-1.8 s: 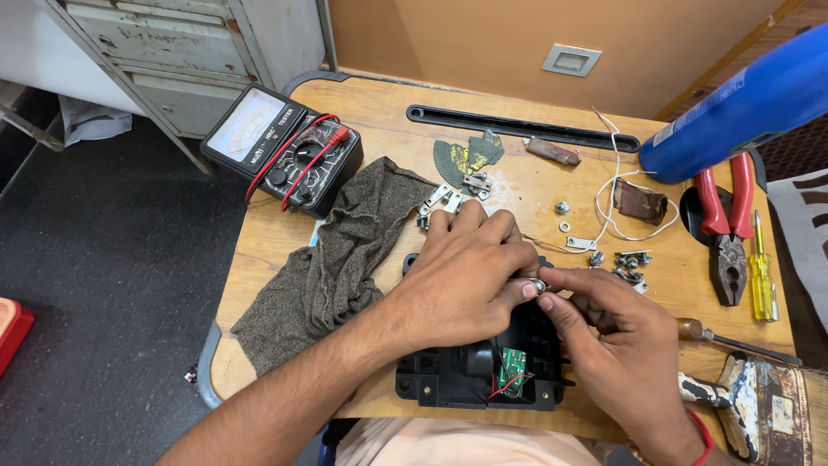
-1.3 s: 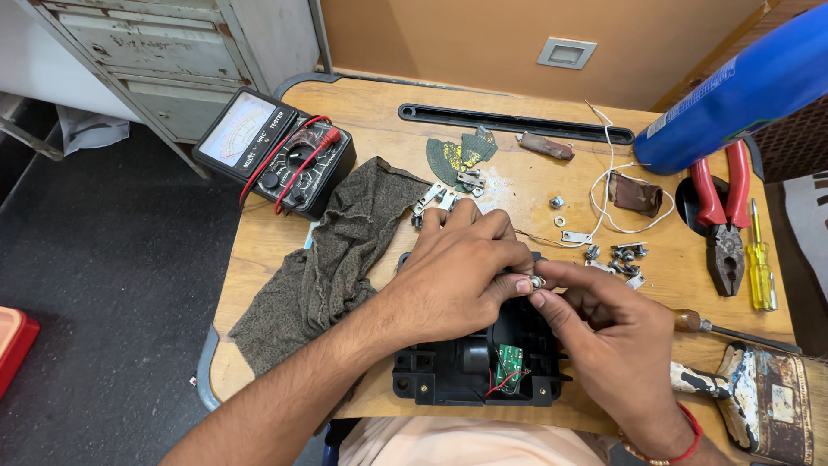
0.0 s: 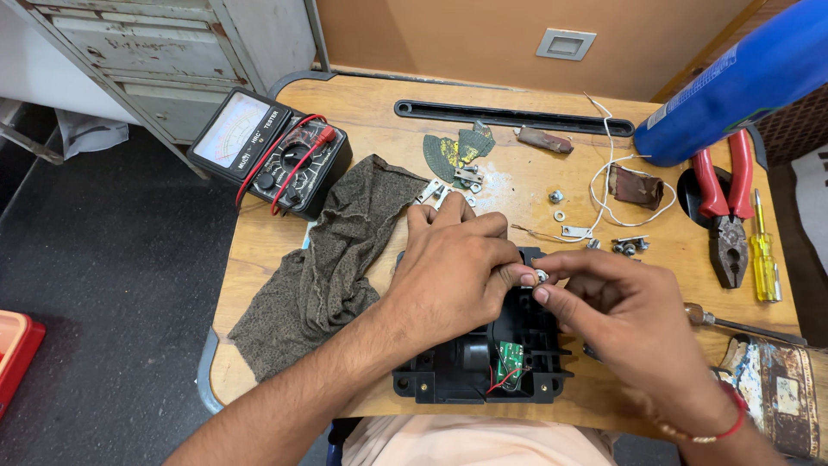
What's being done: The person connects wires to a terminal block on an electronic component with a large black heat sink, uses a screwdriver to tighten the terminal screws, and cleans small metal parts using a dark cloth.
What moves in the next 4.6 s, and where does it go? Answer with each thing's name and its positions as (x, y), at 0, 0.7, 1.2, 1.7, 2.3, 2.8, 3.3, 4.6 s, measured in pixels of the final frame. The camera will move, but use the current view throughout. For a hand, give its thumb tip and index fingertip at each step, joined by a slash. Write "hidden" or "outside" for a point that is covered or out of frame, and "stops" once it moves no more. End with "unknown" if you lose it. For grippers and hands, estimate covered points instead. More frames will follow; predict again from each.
left hand: (524, 280)/(510, 276) (508, 287)/(508, 270) (513, 293)/(510, 285) (509, 293)/(497, 292) (509, 290)/(494, 292) (502, 289)/(498, 282) (497, 295)/(491, 283) (488, 300)/(477, 294)
right hand: (542, 295)/(534, 272) (533, 292)/(532, 267) (539, 298)/(535, 285) (538, 293)/(544, 283) (535, 285)/(544, 272) (549, 293)/(537, 282) (540, 293)/(541, 284) (547, 296)/(565, 291)

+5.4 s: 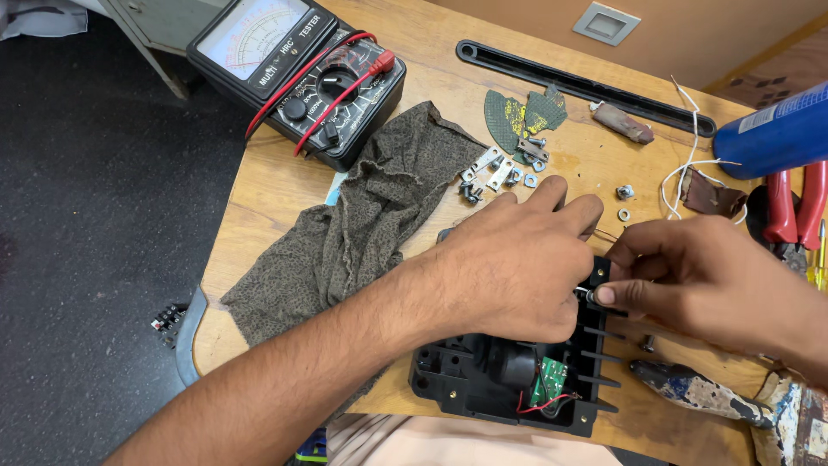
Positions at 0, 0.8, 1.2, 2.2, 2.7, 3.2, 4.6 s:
black plastic housing with terminal blocks: (512, 334) (510, 332) (506, 332) (494, 339) (497, 339) (494, 333) (521, 329)
silver terminal screw with washer: (590, 296) hidden hidden hidden (570, 307) (566, 303) (574, 298)
short white lead wire: (581, 290) hidden hidden hidden (567, 300) hidden (571, 285)
left hand: (549, 301)/(532, 280) (589, 302)/(552, 275) (572, 296)/(546, 282) (548, 313)/(543, 282) (539, 311)/(543, 279) (550, 301)/(555, 287) (566, 301)/(559, 279)
right hand: (601, 296)/(619, 288) (612, 294)/(619, 293) (601, 299)/(619, 291) (578, 310)/(570, 274) (577, 307)/(574, 275) (582, 308)/(572, 273) (599, 358)/(596, 317)

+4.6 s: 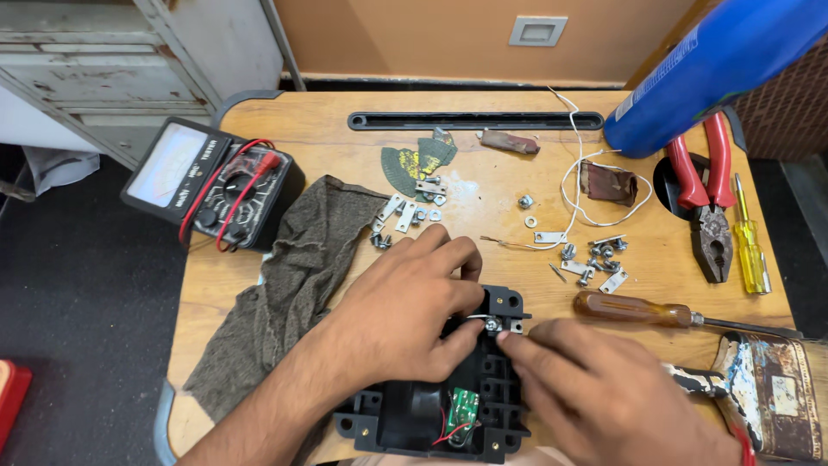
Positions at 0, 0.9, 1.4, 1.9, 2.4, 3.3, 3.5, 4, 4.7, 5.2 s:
silver terminal screw with washer: (492, 325) (492, 329) (490, 332) (490, 336) (490, 341) (497, 339) (496, 339) (501, 343) (496, 331) (501, 325)
left hand: (472, 334)/(466, 312) (481, 333)/(463, 319) (467, 334)/(464, 319) (472, 358)/(463, 337) (468, 350)/(450, 335) (468, 343)/(451, 332) (468, 342)/(450, 331) (460, 348)/(454, 334) (475, 337)/(459, 322) (483, 328)/(472, 314)
right hand: (529, 380)/(511, 341) (529, 388)/(504, 338) (500, 403)/(505, 335) (491, 396)/(506, 348) (493, 402)/(507, 340) (503, 416)/(505, 345) (501, 415)/(502, 344) (505, 416)/(500, 352) (524, 352)/(511, 329) (520, 340)/(499, 314)

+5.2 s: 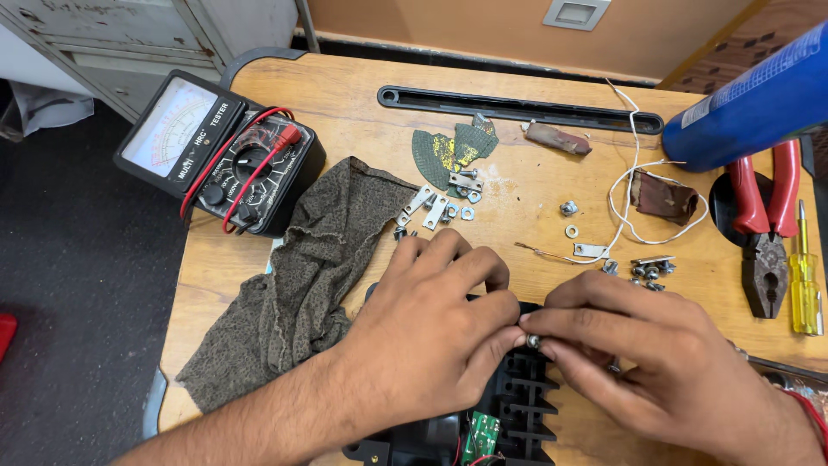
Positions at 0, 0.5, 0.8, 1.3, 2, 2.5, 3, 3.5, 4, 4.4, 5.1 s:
silver terminal screw with washer: (533, 340) (547, 330) (589, 351) (580, 376) (583, 368) (620, 357) hidden hidden hidden hidden hidden
short white lead wire: hidden hidden (505, 337) (512, 341) (509, 342) (506, 344) (492, 344) (466, 335) (462, 328) stops
left hand: (516, 344)/(503, 327) (520, 341)/(506, 321) (488, 353)/(487, 337) (483, 358)/(484, 345) (484, 356)/(488, 337) (474, 345)/(487, 332) (461, 342)/(468, 294) (463, 401)/(447, 295) (459, 393)/(467, 286) stops
right hand: (554, 359)/(533, 328) (572, 344)/(561, 323) (606, 355)/(598, 343) (601, 385)/(594, 368) (598, 384)/(593, 361) (650, 367)/(617, 341) (568, 341)/(573, 319) (495, 346)/(502, 308) (488, 336)/(501, 293) (488, 337)/(507, 295) (485, 335)/(500, 295)

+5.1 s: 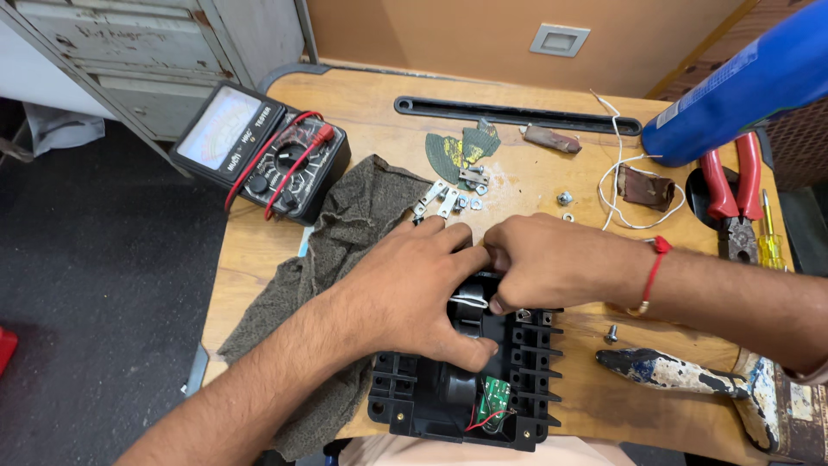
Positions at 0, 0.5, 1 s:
short white lead wire: (474, 302) (517, 301) (526, 304)
left hand: (478, 357)/(481, 266) (497, 342)/(490, 300) (511, 308)/(492, 299)
right hand: (497, 309)/(508, 275) (563, 311)/(565, 297) (558, 360)/(544, 320)

